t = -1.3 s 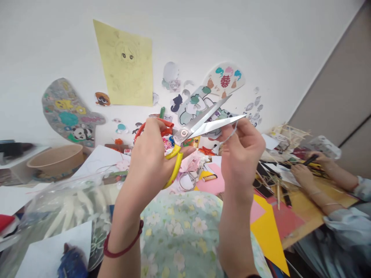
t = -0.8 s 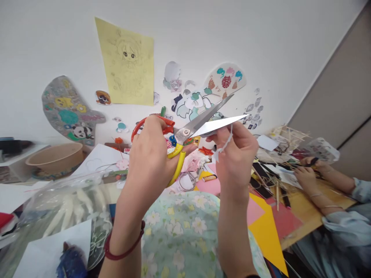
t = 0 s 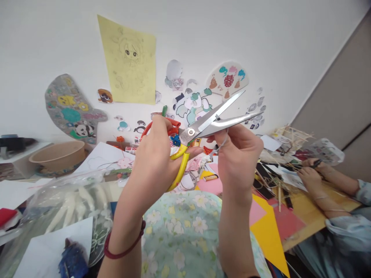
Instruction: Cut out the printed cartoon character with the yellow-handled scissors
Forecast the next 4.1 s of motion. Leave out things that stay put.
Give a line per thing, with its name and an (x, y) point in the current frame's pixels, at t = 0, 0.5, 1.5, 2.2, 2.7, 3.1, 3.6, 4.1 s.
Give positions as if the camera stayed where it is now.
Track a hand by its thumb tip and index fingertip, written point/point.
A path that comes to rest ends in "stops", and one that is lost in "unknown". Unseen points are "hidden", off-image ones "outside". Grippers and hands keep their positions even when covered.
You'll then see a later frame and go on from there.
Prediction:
scissors with yellow and red handles: (191, 132) (192, 132) (193, 133) (191, 135) (179, 125) (190, 135) (184, 131) (196, 137)
printed cartoon character paper cutout: (197, 108) (196, 109) (196, 110) (195, 116) (203, 132) (198, 124) (204, 117) (200, 120)
left hand: (193, 149)/(174, 132) (197, 149)/(174, 134) (198, 150)/(176, 135) (191, 153)/(173, 138) (187, 141)/(162, 132) (196, 155)/(173, 137) (196, 152)/(165, 131) (211, 159)/(178, 136)
right hand: (215, 129)/(214, 128) (209, 131)/(211, 130) (209, 132)/(211, 130) (211, 133)/(213, 130) (215, 130)/(216, 130) (217, 131)/(220, 126) (226, 125)/(229, 123) (226, 134)/(229, 128)

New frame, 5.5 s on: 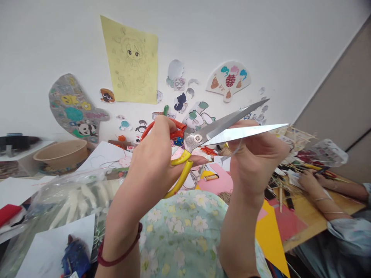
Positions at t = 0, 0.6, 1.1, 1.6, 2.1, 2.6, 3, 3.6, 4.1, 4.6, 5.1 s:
scissors with yellow and red handles: (197, 138) (198, 139) (197, 139) (197, 139) (177, 121) (171, 117) (183, 122) (174, 120) (188, 142) (188, 138) (186, 140)
printed cartoon character paper cutout: (203, 119) (202, 119) (202, 119) (202, 119) (210, 141) (209, 141) (218, 140) (214, 146) (244, 128) (242, 127) (235, 133)
left hand: (204, 156)/(177, 137) (204, 160)/(179, 139) (207, 160)/(178, 138) (205, 159)/(177, 141) (194, 138)/(162, 128) (198, 137)/(172, 126) (205, 135)/(182, 130) (202, 133)/(176, 127) (196, 162)/(172, 141) (195, 155)/(169, 140) (195, 157)/(170, 144)
right hand: (231, 134)/(231, 135) (223, 137)/(230, 135) (224, 136)/(227, 136) (225, 136)/(229, 136) (224, 133)/(229, 130) (213, 132)/(218, 120) (218, 127)/(219, 129) (212, 133)/(215, 134) (232, 121)/(234, 127) (244, 119)/(248, 121) (237, 120)/(241, 123)

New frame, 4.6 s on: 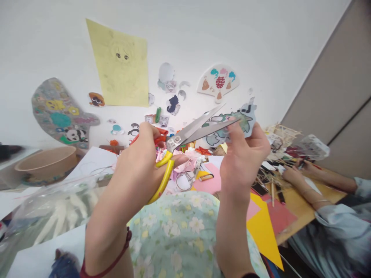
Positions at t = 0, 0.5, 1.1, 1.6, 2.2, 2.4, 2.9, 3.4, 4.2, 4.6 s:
printed cartoon character paper cutout: (227, 127) (221, 133) (213, 137) (208, 139) (206, 138) (206, 138) (206, 138) (207, 138) (207, 140) (207, 141)
left hand: (184, 156)/(159, 143) (185, 159)/(161, 147) (188, 154)/(164, 143) (185, 153)/(165, 143) (184, 153)/(164, 143) (184, 153)/(164, 143) (185, 153)/(165, 144) (185, 153)/(164, 145) (185, 154)/(164, 145) (192, 159)/(165, 144)
right hand: (229, 120)/(232, 122) (222, 121)/(226, 124) (214, 128)/(215, 128) (207, 130)/(212, 136) (204, 130)/(209, 139) (205, 130)/(209, 139) (205, 130)/(208, 137) (206, 130)/(209, 139) (207, 131)/(211, 139) (208, 132)/(213, 142)

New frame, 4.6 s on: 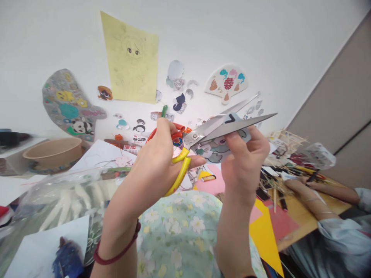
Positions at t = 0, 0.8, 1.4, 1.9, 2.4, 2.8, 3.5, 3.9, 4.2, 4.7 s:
printed cartoon character paper cutout: (221, 141) (223, 144) (226, 139) (215, 145) (214, 145) (212, 145) (210, 144) stops
left hand: (203, 157)/(176, 141) (200, 159)/(175, 139) (202, 157)/(173, 139) (202, 155)/(172, 138) (200, 155)/(172, 137) (198, 154)/(171, 138) (194, 153)/(171, 137) (192, 152)/(171, 136) (193, 151)/(171, 135) (194, 154)/(172, 137)
right hand: (224, 131)/(227, 141) (224, 135)/(228, 136) (224, 134)/(227, 138) (216, 136)/(218, 130) (215, 136)/(219, 133) (220, 133)/(217, 137) (216, 132)/(218, 130) (216, 131)/(219, 130) (211, 133)/(218, 129) (217, 133)/(216, 128)

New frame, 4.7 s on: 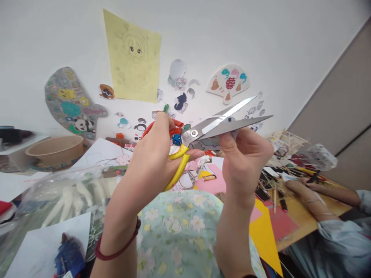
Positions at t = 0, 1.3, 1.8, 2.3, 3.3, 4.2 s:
scissors with yellow and red handles: (194, 134) (194, 133) (194, 135) (196, 136) (199, 138) (200, 139)
printed cartoon character paper cutout: (212, 141) (212, 141) (212, 141) (215, 142) (221, 145) (221, 148)
left hand: (195, 153)/(174, 135) (197, 149)/(175, 135) (203, 153)/(176, 138) (206, 156)/(176, 137) (199, 159)/(176, 140) (203, 157)/(179, 140)
right hand: (219, 133)/(219, 128) (220, 130)/(219, 129) (222, 130)/(221, 128) (225, 132)/(224, 133) (230, 136)/(233, 133) (230, 137)/(238, 132)

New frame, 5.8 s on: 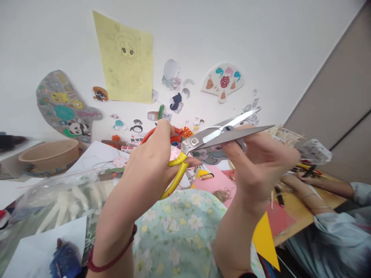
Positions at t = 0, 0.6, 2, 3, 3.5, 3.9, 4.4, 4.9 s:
scissors with yellow and red handles: (194, 142) (187, 136) (196, 139) (198, 137) stops
printed cartoon character paper cutout: (216, 152) (210, 142) (211, 142) (206, 121) (205, 114) (202, 114) (210, 107) (212, 104)
left hand: (194, 158)/(173, 144) (191, 152)/(169, 138) (195, 153)/(175, 143) (199, 150)/(179, 146) (201, 148)/(182, 144) (198, 148)/(180, 143) (201, 148)/(182, 145) (198, 149)/(180, 145)
right hand: (225, 137)/(225, 144) (227, 130)/(226, 134) (227, 131)/(227, 133) (230, 128)/(229, 132) (231, 127)/(227, 135) (229, 126)/(227, 127) (226, 128)/(228, 133) (226, 128)/(228, 131)

